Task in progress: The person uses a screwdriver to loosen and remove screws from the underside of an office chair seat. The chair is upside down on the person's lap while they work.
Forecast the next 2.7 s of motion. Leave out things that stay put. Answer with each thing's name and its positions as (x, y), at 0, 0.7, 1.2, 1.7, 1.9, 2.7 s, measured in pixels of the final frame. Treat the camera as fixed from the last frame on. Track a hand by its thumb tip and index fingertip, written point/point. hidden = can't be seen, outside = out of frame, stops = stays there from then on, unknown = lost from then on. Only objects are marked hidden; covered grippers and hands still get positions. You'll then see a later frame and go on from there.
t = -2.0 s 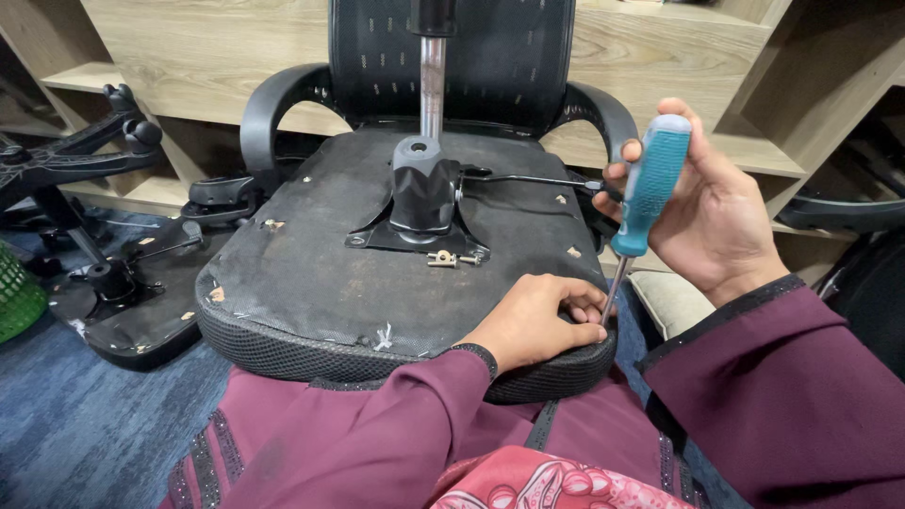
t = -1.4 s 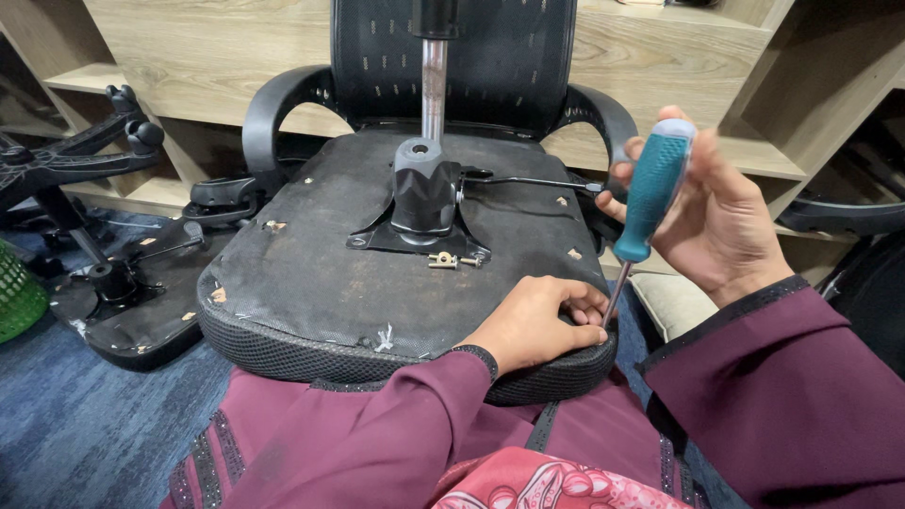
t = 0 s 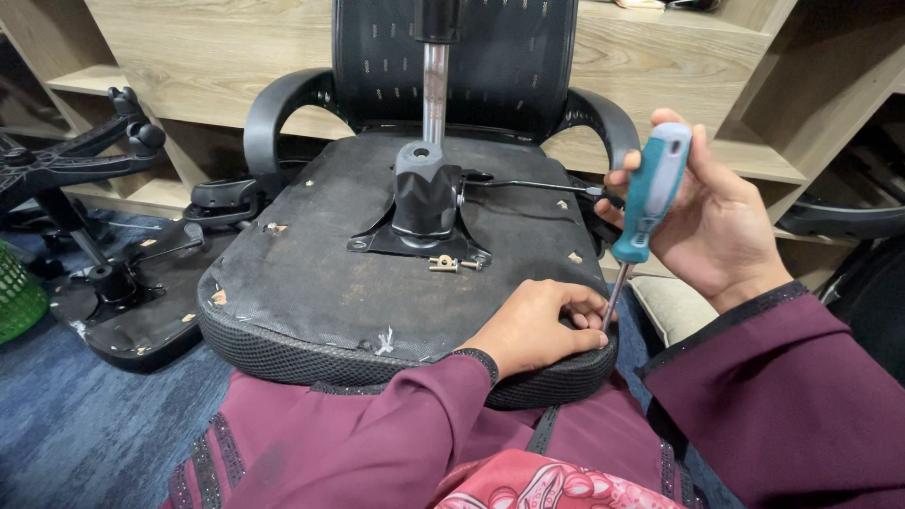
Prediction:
right hand: (706, 127)/(657, 122) (720, 130)/(663, 124) (724, 130)/(663, 125) (696, 126)/(648, 127) (695, 135)/(662, 124) (709, 135)/(669, 122)

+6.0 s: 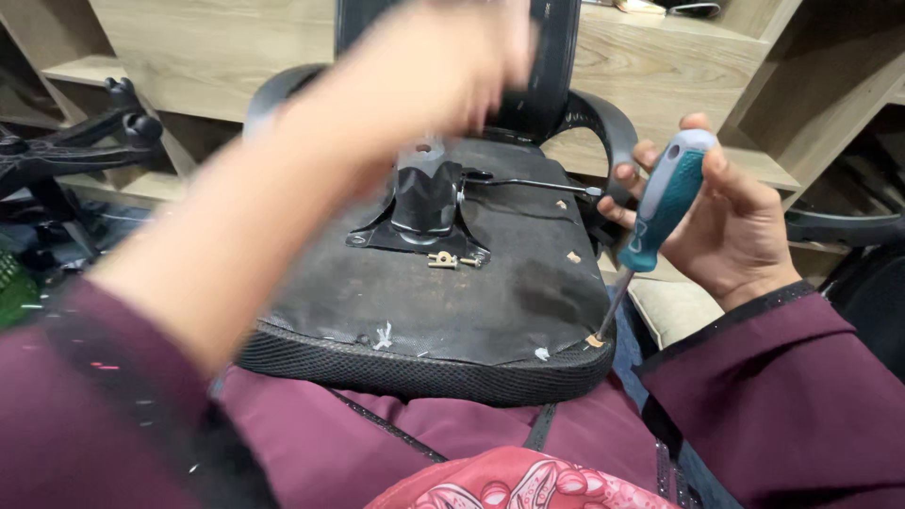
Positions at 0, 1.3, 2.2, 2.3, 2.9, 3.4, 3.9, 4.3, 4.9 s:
left hand: (536, 121)/(525, 129) (611, 341)/(598, 326) stops
right hand: (718, 151)/(686, 123) (716, 140)/(668, 123) (712, 133)/(665, 122) (705, 140)/(670, 121) (715, 133)/(665, 116) (708, 134)/(674, 118) (710, 128)/(655, 127) (727, 122)/(665, 128) (744, 117)/(658, 121)

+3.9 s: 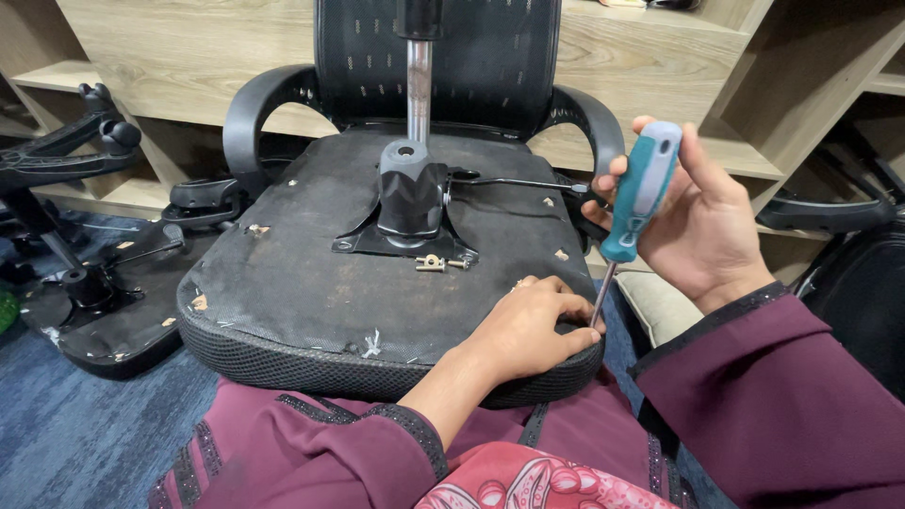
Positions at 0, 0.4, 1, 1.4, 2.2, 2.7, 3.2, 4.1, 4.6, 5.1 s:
right hand: (693, 130)/(640, 129) (709, 123)/(649, 129) (725, 119)/(642, 122) (697, 132)/(643, 119) (710, 123)/(640, 123) (709, 123)/(639, 123) (699, 128)/(645, 121) (705, 126)/(649, 123) (685, 130)/(639, 117) (712, 122)/(636, 126)

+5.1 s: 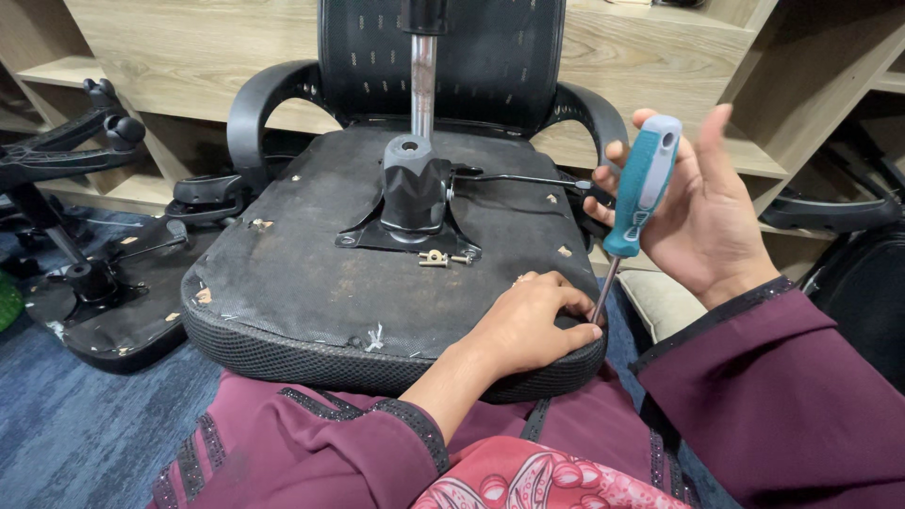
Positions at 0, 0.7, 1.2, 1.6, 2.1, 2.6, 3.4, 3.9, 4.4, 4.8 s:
right hand: (716, 116)/(639, 120) (694, 119)/(638, 116) (708, 122)/(631, 127) (703, 121)/(628, 125) (695, 130)/(637, 126) (688, 136)/(635, 127) (691, 149)/(637, 138) (701, 140)/(634, 136) (710, 145)/(643, 136) (705, 130)/(631, 140)

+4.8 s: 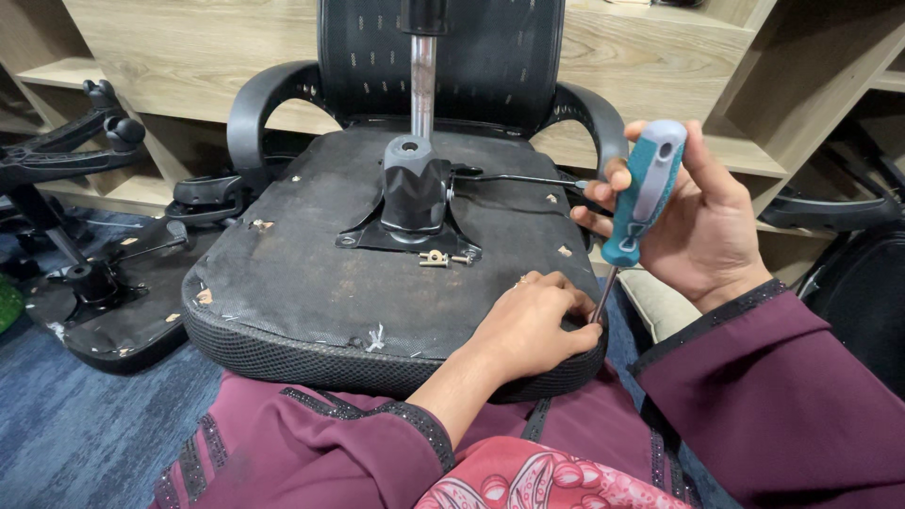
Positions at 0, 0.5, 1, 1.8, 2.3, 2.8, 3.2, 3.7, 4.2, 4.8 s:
right hand: (708, 131)/(633, 140) (703, 152)/(632, 137) (682, 154)/(621, 141) (668, 151)/(636, 156) (697, 139)/(629, 136) (683, 147)/(614, 139) (681, 137)/(606, 142) (693, 148)/(621, 138) (656, 172)/(622, 149) (673, 146)/(609, 142)

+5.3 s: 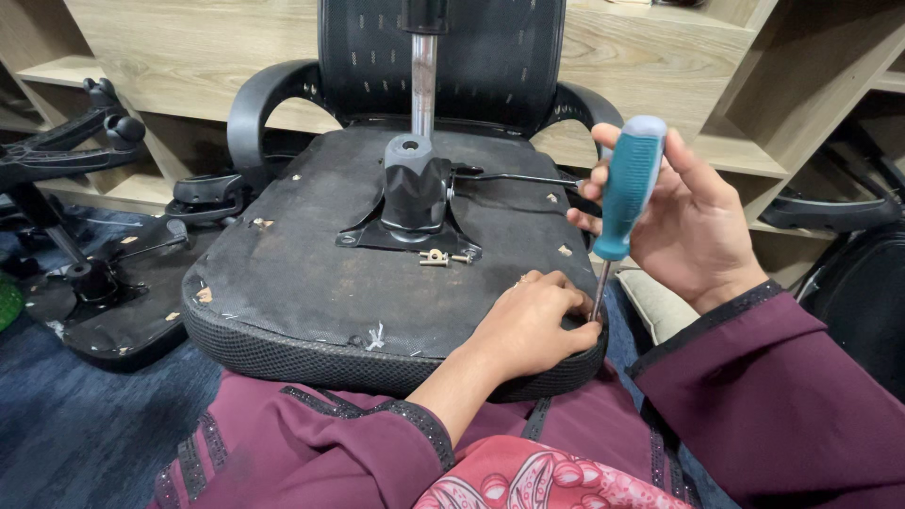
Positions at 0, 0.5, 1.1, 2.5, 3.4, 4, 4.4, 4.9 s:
right hand: (676, 136)/(606, 139) (673, 132)/(612, 138) (667, 149)/(609, 147) (669, 150)/(621, 140) (651, 184)/(624, 137) (653, 183)/(623, 143) (665, 179)/(622, 154) (680, 148)/(632, 135)

